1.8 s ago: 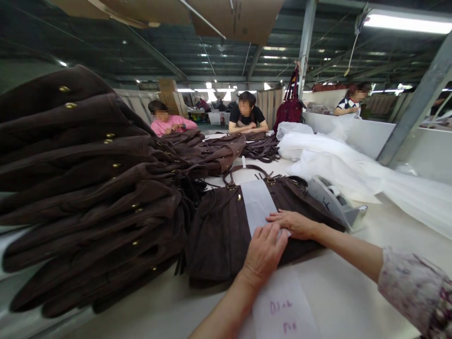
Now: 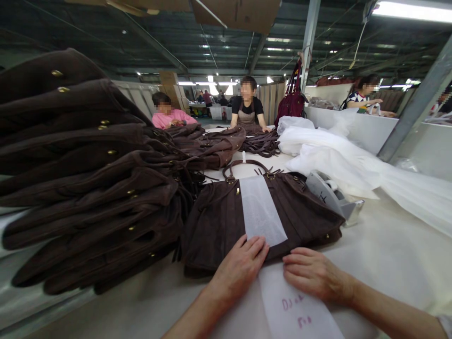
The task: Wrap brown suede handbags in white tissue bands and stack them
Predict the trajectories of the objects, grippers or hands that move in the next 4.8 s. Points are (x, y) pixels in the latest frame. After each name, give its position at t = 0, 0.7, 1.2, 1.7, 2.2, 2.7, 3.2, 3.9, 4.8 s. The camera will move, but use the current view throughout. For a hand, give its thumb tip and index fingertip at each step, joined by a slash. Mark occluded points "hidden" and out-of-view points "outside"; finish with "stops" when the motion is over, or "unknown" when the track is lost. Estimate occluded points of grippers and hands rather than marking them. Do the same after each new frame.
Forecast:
white tissue band: (267, 234) (268, 236) (269, 238) (267, 239) (267, 240) (267, 244) (264, 231) (262, 227) (256, 208)
left hand: (261, 261)/(271, 248) (264, 262)/(274, 250) (255, 273)/(271, 255) (260, 272)/(260, 273) (253, 270)/(259, 276) (252, 269)/(260, 274) (254, 260)/(255, 264) (253, 251)/(256, 229) (268, 230)/(272, 222)
right hand: (293, 279)/(286, 281) (296, 294)/(292, 295) (290, 276)/(289, 279) (297, 269)/(292, 272) (296, 263)/(291, 268) (297, 278)/(290, 280) (289, 254)/(295, 263) (289, 253)/(278, 247) (281, 240)/(278, 237)

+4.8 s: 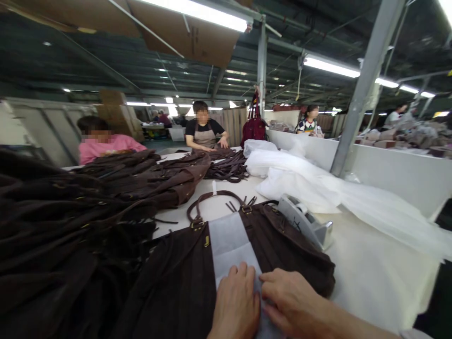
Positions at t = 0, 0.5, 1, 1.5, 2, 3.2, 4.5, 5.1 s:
white tissue band: (236, 264) (236, 255) (241, 262) (244, 275) (242, 277) (245, 273) (242, 259) (241, 269)
piece of clear tape: hidden hidden (339, 221) (326, 235) (242, 253) (245, 247) (244, 241) (244, 241)
left hand: (254, 293)/(257, 276) (254, 286)/(254, 274) (256, 283)/(255, 276) (261, 298)/(259, 274) (261, 299)/(258, 277) (263, 295)/(261, 272) (253, 280)/(244, 263) (255, 284)/(245, 272)
right hand: (272, 308)/(267, 304) (318, 206)/(321, 215) (338, 224)/(343, 228) (331, 235)/(337, 242) (244, 248)/(247, 252) (245, 232)/(250, 234) (315, 209)/(320, 218) (347, 246)/(352, 250)

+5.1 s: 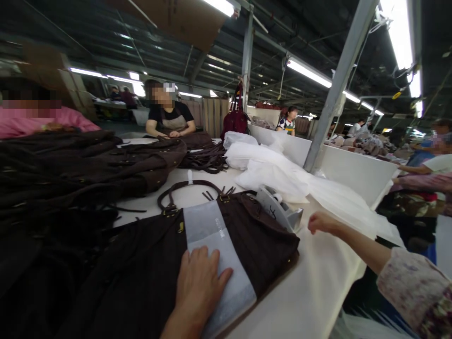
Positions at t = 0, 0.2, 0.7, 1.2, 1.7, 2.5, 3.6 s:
white tissue band: (215, 258) (221, 265) (218, 272) (220, 269) (219, 271) (217, 273) (215, 267)
piece of clear tape: (306, 229) (298, 223) (183, 257) (186, 255) (183, 256) (186, 253) (188, 251)
left hand: (228, 271)/(218, 261) (230, 281)/(222, 267) (233, 286)/(219, 269) (232, 284)/(223, 273) (234, 286)/(220, 273) (232, 286)/(223, 264) (224, 281)/(217, 266)
right hand: (311, 233)/(314, 235) (299, 233)/(304, 237) (191, 247)/(197, 249) (192, 248)/(197, 250) (192, 252)/(197, 252) (192, 250)/(193, 250) (202, 218)/(203, 214)

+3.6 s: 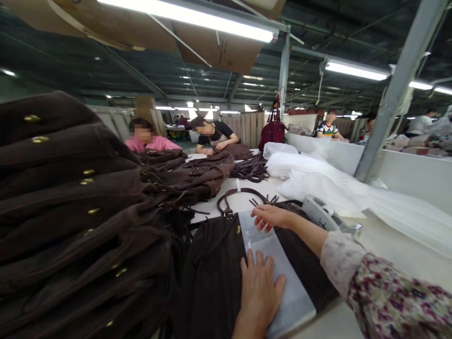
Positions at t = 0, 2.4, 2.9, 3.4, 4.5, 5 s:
brown suede handbag: (263, 267) (270, 238) (271, 241) (266, 244) (264, 272) (271, 284)
left hand: (281, 276)/(272, 261) (322, 231)/(321, 219) (329, 232)/(327, 228) (345, 247)/(336, 237) (362, 310)/(348, 275) unknown
right hand: (259, 216)/(258, 213) (311, 238)/(313, 238) (358, 256)/(337, 246) (344, 260)/(342, 253) (331, 271)/(322, 242) (243, 253)/(219, 242)

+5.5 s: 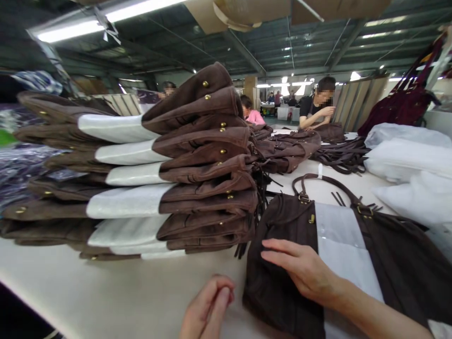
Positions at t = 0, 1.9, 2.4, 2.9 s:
brown suede handbag: (340, 266) (338, 265) (335, 249) (344, 258)
left hand: (233, 290)/(241, 298) (270, 222)/(270, 215) (269, 200)/(271, 189) (272, 236)/(275, 223)
right hand: (285, 266)/(262, 258) (256, 318)/(242, 283) unknown

